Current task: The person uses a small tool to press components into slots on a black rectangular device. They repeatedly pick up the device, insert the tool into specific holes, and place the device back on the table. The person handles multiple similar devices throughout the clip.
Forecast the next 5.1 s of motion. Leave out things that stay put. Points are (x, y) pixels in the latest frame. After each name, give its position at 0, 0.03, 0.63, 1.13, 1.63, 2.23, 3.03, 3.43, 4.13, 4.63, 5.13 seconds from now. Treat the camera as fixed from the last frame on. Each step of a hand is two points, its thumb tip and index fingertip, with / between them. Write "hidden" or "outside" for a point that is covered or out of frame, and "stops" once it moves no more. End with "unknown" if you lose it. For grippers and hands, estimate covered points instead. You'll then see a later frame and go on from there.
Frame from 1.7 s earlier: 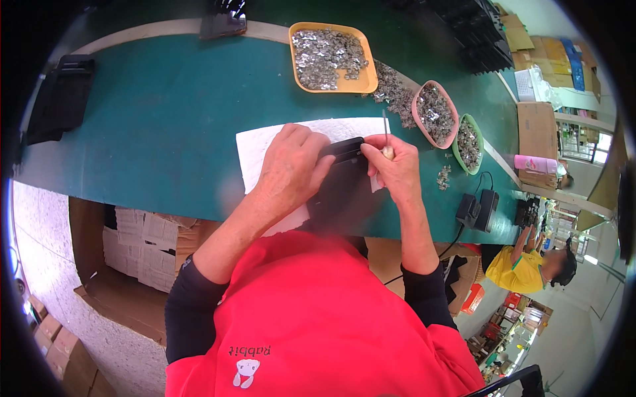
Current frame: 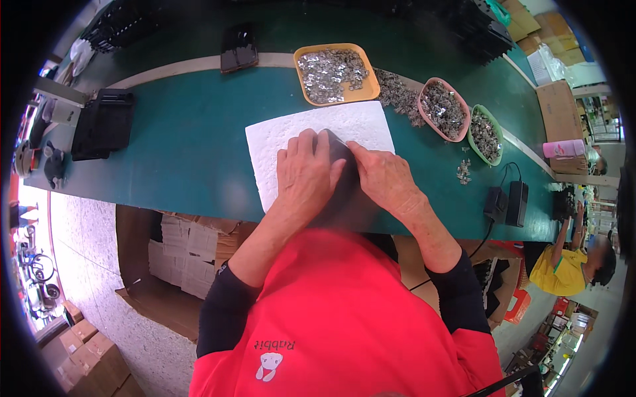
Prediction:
black rectangular plastic device: (336, 177) (336, 176) (337, 178) (337, 179) (338, 181) (333, 178) (322, 158) stops
small metal tool with yellowish handle: (358, 153) (358, 153) (353, 148) (349, 146) (350, 149) (357, 151) (313, 146) (310, 143) (310, 144) (310, 139) (306, 144)
left hand: (336, 165)/(323, 134) (336, 165)/(323, 134) (336, 165)/(325, 134) (336, 164)/(325, 133) (338, 164)/(327, 137) (318, 147)/(311, 126) (296, 147)/(284, 133) (297, 146)/(289, 135) (301, 147)/(295, 140) (298, 145)/(292, 136) (301, 141)/(292, 138)
right hand: (363, 161)/(353, 145) (363, 161)/(352, 145) (361, 163)/(350, 139) (357, 166)/(349, 137) (357, 169)/(353, 147) (361, 160)/(354, 142) (324, 161)/(311, 138) (324, 163)/(311, 137) (318, 159)/(313, 141) (324, 151)/(318, 143) (316, 160)/(313, 145)

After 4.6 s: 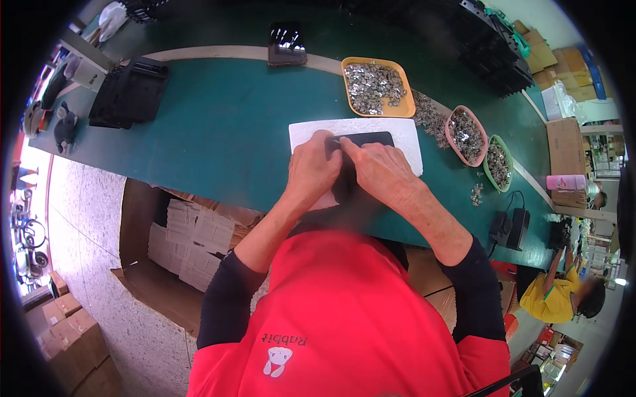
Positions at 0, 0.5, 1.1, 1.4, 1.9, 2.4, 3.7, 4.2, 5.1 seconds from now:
black rectangular plastic device: (353, 165) (353, 166) (356, 165) (358, 167) (358, 176) (361, 178) (363, 196) (360, 196) (355, 195)
small metal tool with yellowish handle: (348, 146) (343, 150) (340, 151) (368, 152) (411, 155) (422, 134) (421, 129) (411, 158) (410, 150)
small metal contact clip: hidden hidden hidden hidden hidden hidden hidden (394, 148) (383, 166)
left hand: (334, 150)/(328, 140) (338, 146)/(328, 142) (339, 150)/(330, 144) (335, 155)/(326, 141) (334, 155)/(332, 130) (369, 150)/(377, 139) (368, 167)/(378, 154) (392, 150)/(389, 153) (337, 173)/(321, 168)
right hand: (360, 160)/(354, 151) (350, 167)/(349, 152) (347, 169)/(347, 159) (335, 167)/(337, 164) (409, 158)/(406, 156) (420, 133)/(418, 134) (417, 130)/(416, 130) (399, 152)/(400, 141) (385, 161)/(386, 158)

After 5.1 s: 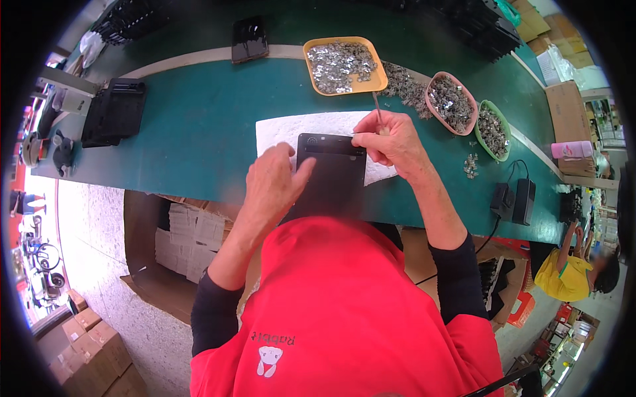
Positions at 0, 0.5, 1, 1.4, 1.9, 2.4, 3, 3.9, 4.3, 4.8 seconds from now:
black rectangular plastic device: (329, 178) (330, 162) (309, 162) (312, 163) (311, 164) (309, 165) (314, 154) (316, 158) stops
small metal tool with yellowish handle: (382, 123) (389, 120) (366, 138) (360, 143) (355, 152) (356, 131) (371, 117) (341, 133) (341, 134) (330, 134)
left hand: (309, 157)/(293, 154) (315, 145)/(306, 139) (320, 132)/(315, 125) (323, 134)/(319, 127) (323, 136)/(321, 126) (323, 136)/(321, 124) (309, 125)/(305, 119) (305, 136)/(290, 118) stops
right hand: (355, 138)/(356, 134) (369, 127)/(370, 130) (356, 145)/(356, 147) (351, 146)/(349, 146) (350, 152)/(347, 149) (344, 156)/(352, 149) (370, 127)/(363, 126) (356, 146)/(338, 127) (354, 147)/(343, 127) (341, 147)/(341, 147)

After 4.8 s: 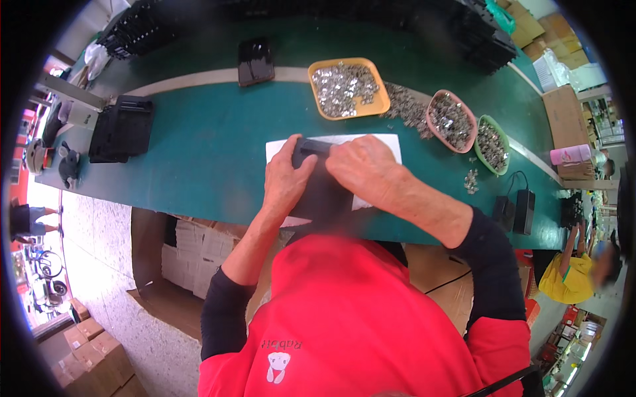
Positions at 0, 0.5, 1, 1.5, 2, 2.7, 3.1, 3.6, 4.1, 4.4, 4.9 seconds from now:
black rectangular plastic device: (322, 184) (344, 183) (359, 178) (359, 179) (361, 179) (346, 184) (342, 187) (339, 191) (337, 195) (335, 198) (335, 203)
small metal tool with yellowish handle: (336, 157) (380, 153) (393, 158) (392, 158) (397, 159) (380, 157) (378, 160) (377, 167) (373, 173) (372, 183) (371, 195)
small flat metal contact plate: hidden hidden hidden hidden (333, 105) (310, 157) (306, 161) (304, 165) (305, 166) hidden hidden
left hand: (311, 157)/(297, 137) (327, 158)/(316, 137) (347, 115)/(345, 110) (342, 117)/(342, 113) (335, 105)/(331, 105) (307, 157)/(307, 158) (306, 162)/(305, 164) (304, 165)/(302, 166) (305, 166)/(302, 169) (304, 168)/(301, 172) (305, 172)/(300, 174)
right hand: (346, 170)/(346, 169) (370, 159)/(367, 148) (382, 161)/(382, 150) (381, 159)/(379, 148) (386, 160)/(384, 149) (367, 162)/(363, 147) (366, 165)/(363, 149) (363, 169)/(361, 153) (357, 176)/(361, 156) (355, 182)/(362, 160) (353, 191)/(364, 165)

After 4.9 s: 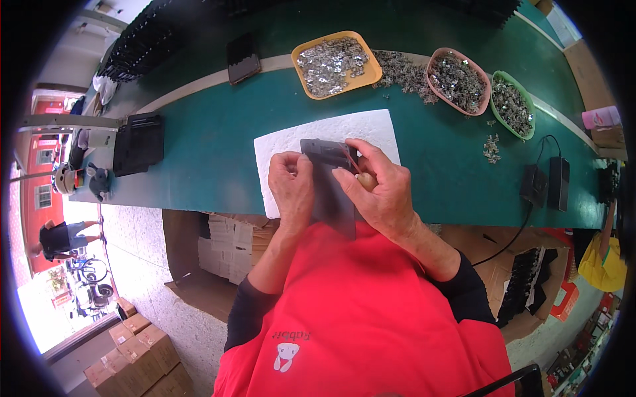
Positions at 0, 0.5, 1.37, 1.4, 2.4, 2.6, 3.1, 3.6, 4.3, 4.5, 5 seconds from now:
black rectangular plastic device: (331, 186) (330, 188) (327, 175) (327, 175) (327, 174) (328, 175) (326, 173) (327, 173) (324, 175) (313, 169) (292, 159)
small metal tool with yellowish handle: (361, 175) (358, 184) hidden hidden (320, 149) (322, 150) (321, 149) (320, 149) (330, 136) (333, 132) (383, 137)
left hand: (302, 157)/(300, 159) (303, 157)/(303, 160) (295, 152)/(290, 151) (295, 151)/(290, 149) (294, 147)/(293, 141) (295, 147)/(292, 142) (295, 151)/(295, 139) (298, 151)/(296, 138) (294, 146)/(292, 137) (278, 140)/(278, 131) (329, 187)/(334, 168)
right hand: (340, 172)/(350, 143) (337, 180)/(348, 147) (335, 158)/(335, 158) (334, 158)/(335, 158) (330, 152)/(330, 152) (333, 151)/(334, 151) (332, 152)/(333, 151) (330, 154)/(329, 153) (310, 164)/(308, 157) (344, 137)/(341, 136) (376, 143)/(371, 139)

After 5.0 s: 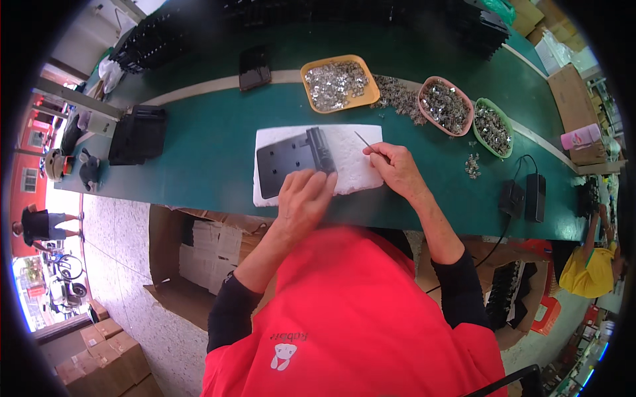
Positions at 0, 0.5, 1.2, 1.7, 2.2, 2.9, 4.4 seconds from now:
small metal tool with yellowish handle: (377, 152) (344, 175) (346, 180) (374, 158) (376, 162) (343, 124) (364, 134)
left hand: (326, 192)/(334, 174) (322, 186)/(321, 170) (324, 186)/(323, 176) (329, 185)/(321, 160) (334, 187)/(326, 165) (336, 187)/(326, 162) (337, 174)/(324, 154)
right hand: (370, 156)/(365, 153) (344, 174)/(347, 177) (350, 189)/(346, 182) (364, 162)/(353, 157) (361, 165)/(359, 153) (328, 135)/(335, 135) (352, 137)/(346, 136)

